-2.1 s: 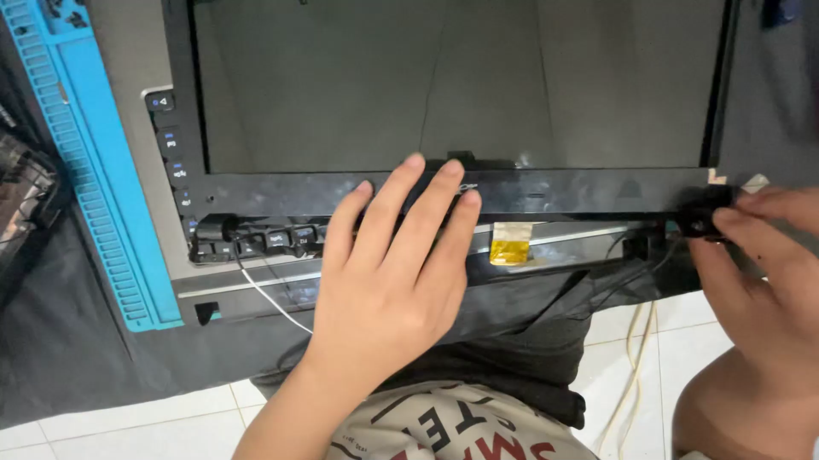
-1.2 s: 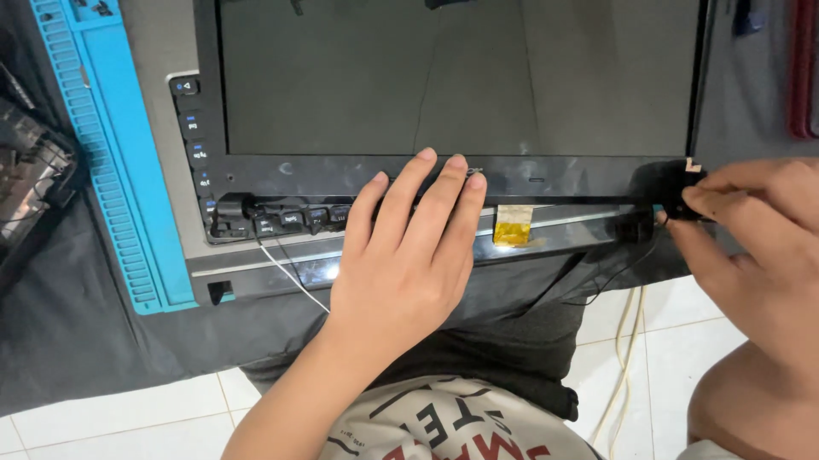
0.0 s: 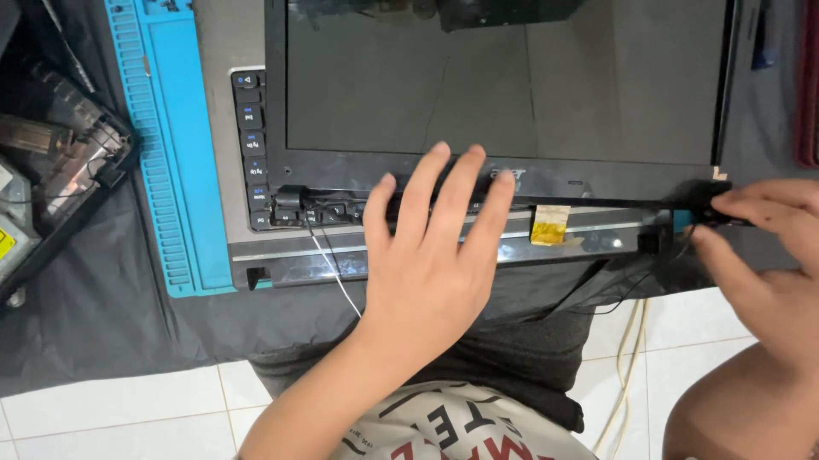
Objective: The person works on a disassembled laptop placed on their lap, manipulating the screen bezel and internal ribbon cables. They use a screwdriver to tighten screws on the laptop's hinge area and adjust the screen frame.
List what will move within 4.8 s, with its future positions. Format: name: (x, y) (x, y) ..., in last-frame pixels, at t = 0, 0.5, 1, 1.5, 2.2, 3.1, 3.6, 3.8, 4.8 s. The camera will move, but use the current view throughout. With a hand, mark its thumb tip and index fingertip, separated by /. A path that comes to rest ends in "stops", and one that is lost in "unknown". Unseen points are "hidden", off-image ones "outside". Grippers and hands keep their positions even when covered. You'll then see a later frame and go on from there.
black Acer screen bezel: (504, 176) (513, 176) (524, 172) (526, 172) (535, 160) (540, 157) (596, 99) (632, 65) (569, 17)
laptop LCD screen panel: (504, 36) (510, 39) (519, 34) (516, 30) (519, 23) (520, 9) stops
display ribbon cable with yellow tape: (550, 225) (550, 225) (564, 227) (550, 220) (558, 214) (569, 206) (569, 206) (569, 206) (593, 159)
left hand: (481, 226)/(498, 176) (479, 202)/(491, 146) (481, 204)/(507, 149) (498, 198)/(522, 162) (490, 192)/(514, 167) (488, 193)/(518, 158) (498, 211)/(530, 212) (478, 192)/(486, 167) (514, 231)/(549, 183)
right hand: (703, 229)/(733, 210) (714, 221)/(725, 209) (568, 239)/(581, 239) (552, 236)/(564, 224) (474, 259)/(546, 193) (621, 200)/(680, 161) (688, 147)/(711, 98) (749, 122)/(765, 80) (618, 185)/(624, 182)

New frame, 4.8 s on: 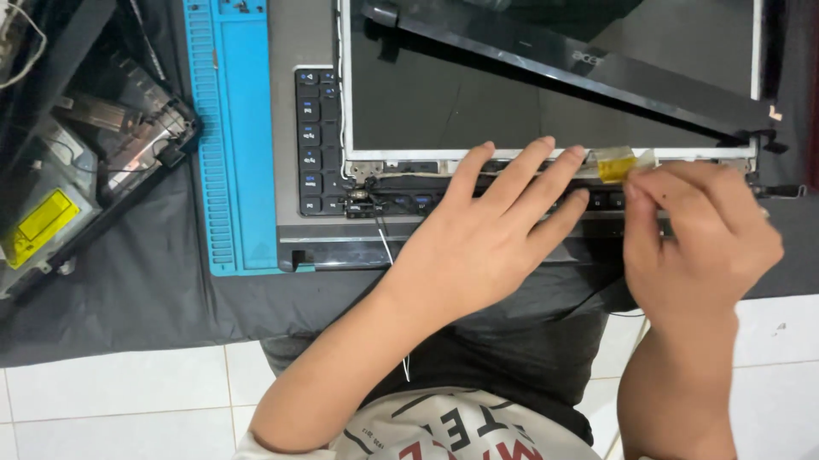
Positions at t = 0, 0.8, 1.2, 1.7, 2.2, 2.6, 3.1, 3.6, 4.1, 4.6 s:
black Acer screen bezel: (582, 63) (582, 63) (582, 63) (582, 63) (582, 63) (582, 63) (582, 63) (582, 63) (582, 63) outside
laptop LCD screen panel: (553, 41) (553, 41) (553, 41) (553, 41) (553, 41) (553, 41) outside outside outside outside
display ribbon cable with yellow tape: (617, 165) (600, 162) (587, 169) (591, 166) (602, 163) (630, 157) (645, 164) (641, 154) (635, 151) (637, 144)
left hand: (539, 233)/(572, 189) (546, 238)/(572, 203) (543, 243)/(565, 211) (543, 238)/(563, 199) (541, 234)/(553, 204) (562, 211)/(589, 145) (526, 134)/(568, 97) (524, 133)/(572, 79) (526, 128)/(584, 119) (502, 133)/outside
right hand: (634, 195)/(641, 190) (618, 160)/(622, 143) (609, 176)/(604, 157) (607, 180)/(606, 167) (602, 187)/(607, 160) (606, 198)/(626, 150) (612, 204)/(632, 162) (598, 208)/(635, 153) (628, 177)/(631, 146) (635, 170)/(639, 150)

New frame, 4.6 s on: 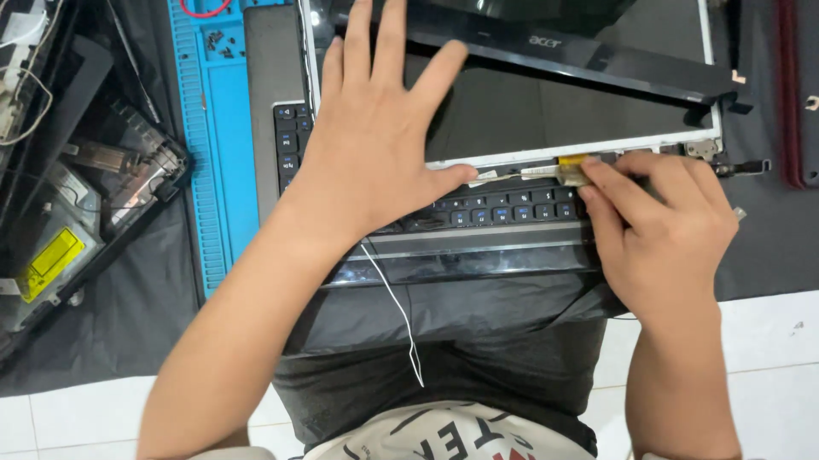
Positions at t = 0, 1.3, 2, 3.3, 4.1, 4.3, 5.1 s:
black Acer screen bezel: (543, 46) (543, 57) (558, 59) (561, 30) stops
laptop LCD screen panel: (512, 46) (493, 55) (494, 47) (483, 54) (490, 53) stops
display ribbon cable with yellow tape: (573, 169) (556, 172) (565, 159) (550, 162) stops
left hand: (464, 166)/(458, 47) (459, 177)/(453, 107) (460, 170)/(453, 112) (432, 163)/(447, 122) stops
right hand: (590, 192)/(589, 174) (569, 184)/(567, 167) (600, 156)/(602, 137) (561, 157)/(565, 115) (566, 164)/(579, 116) (570, 152)/(584, 124) (571, 151)/(569, 95)

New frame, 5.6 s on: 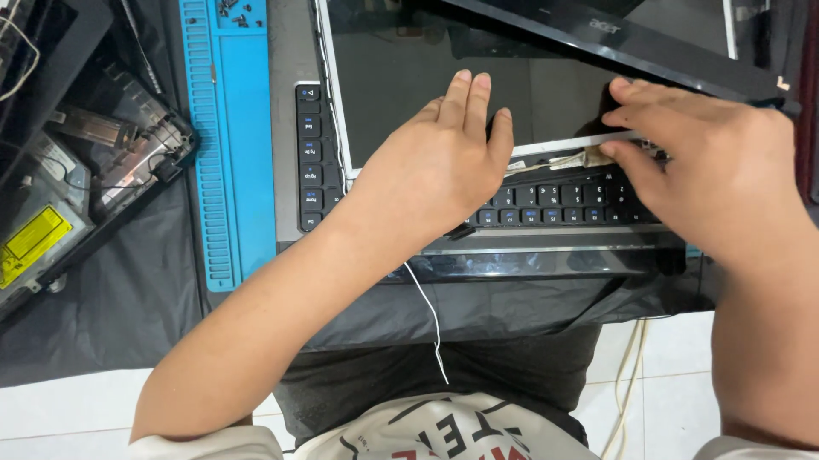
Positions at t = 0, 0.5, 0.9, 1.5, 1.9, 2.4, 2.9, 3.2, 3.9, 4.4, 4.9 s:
laptop LCD screen panel: (530, 36) (542, 17) (554, 6) (553, 20) (550, 21) (545, 27) (549, 20) (548, 19) (551, 18) (558, 17) (548, 26)
display ribbon cable with yellow tape: (594, 156) (594, 156) (606, 145) (605, 153) (602, 149) (606, 156) (607, 152) (604, 158) (603, 158) (608, 157) (611, 157)
left hand: (468, 153)/(486, 105) (496, 179)/(489, 113) (591, 273)/(610, 186) (597, 276)/(612, 185) (597, 271)/(603, 155) (598, 271)/(589, 160) (602, 273)/(597, 162) (599, 271)/(594, 161) (594, 270)/(597, 168) (597, 271)/(603, 171) (596, 271)/(606, 173)
right hand: (609, 144)/(618, 116) (618, 152)/(637, 113) (629, 140)/(645, 119) (628, 141)/(646, 114) (619, 146)/(633, 120) (626, 145)/(635, 104) (623, 150)/(628, 125) (622, 152)/(635, 115) (630, 149)/(646, 127) (622, 147)/(641, 145) (634, 185)/(636, 162)

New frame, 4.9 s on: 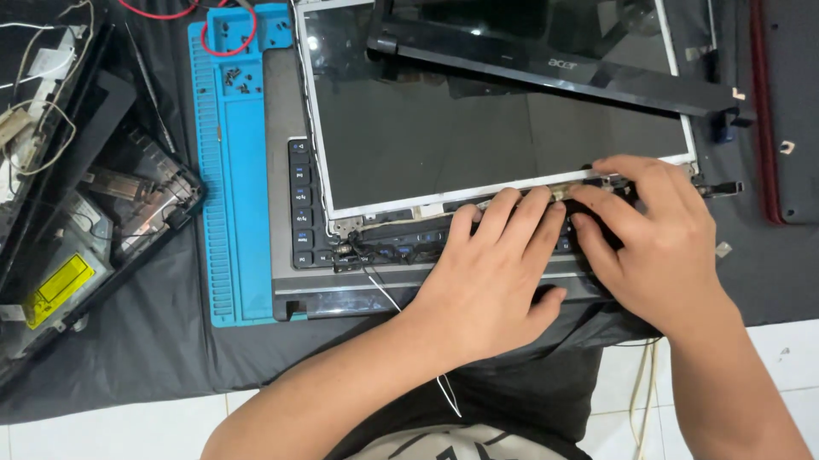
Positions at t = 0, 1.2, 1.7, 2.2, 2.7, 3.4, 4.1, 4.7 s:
display ribbon cable with yellow tape: (559, 192) (553, 193) (551, 192) (556, 191) (553, 192) (556, 192) (555, 194) (543, 202)
left hand: (556, 295)/(554, 206) (559, 288)/(548, 201) (559, 287)/(541, 194) (562, 287)/(545, 194) (561, 288)/(549, 195) (566, 286)/(540, 197) (563, 285)/(541, 199) (566, 289)/(534, 211)
right hand: (586, 215)/(582, 195) (572, 224)/(571, 192) (571, 222)/(566, 191) (577, 226)/(571, 196) (575, 229)/(568, 193) (574, 229)/(566, 191) (578, 226)/(570, 194) (574, 230)/(561, 199)

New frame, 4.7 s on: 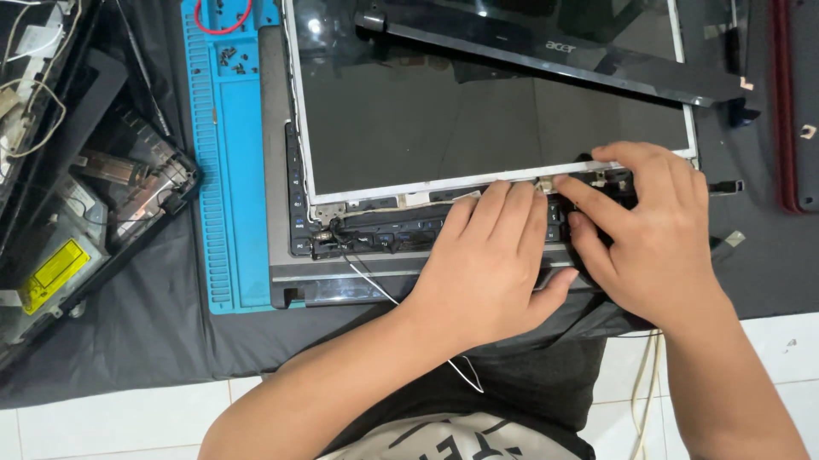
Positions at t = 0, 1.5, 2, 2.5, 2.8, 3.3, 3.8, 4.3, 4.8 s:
left hand: (567, 276)/(535, 194) (553, 263)/(540, 180) (553, 265)/(537, 181) (555, 263)/(532, 175) (549, 268)/(531, 186) (552, 267)/(534, 181) (557, 271)/(550, 185) (423, 331)/(426, 297) (316, 285)/(330, 241)
right hand: (577, 215)/(565, 182) (585, 216)/(567, 184) (585, 221)/(569, 184) (581, 216)/(563, 178) (587, 218)/(568, 180) (584, 220)/(560, 186) (582, 225)/(581, 172) (650, 110)/(652, 59) unknown

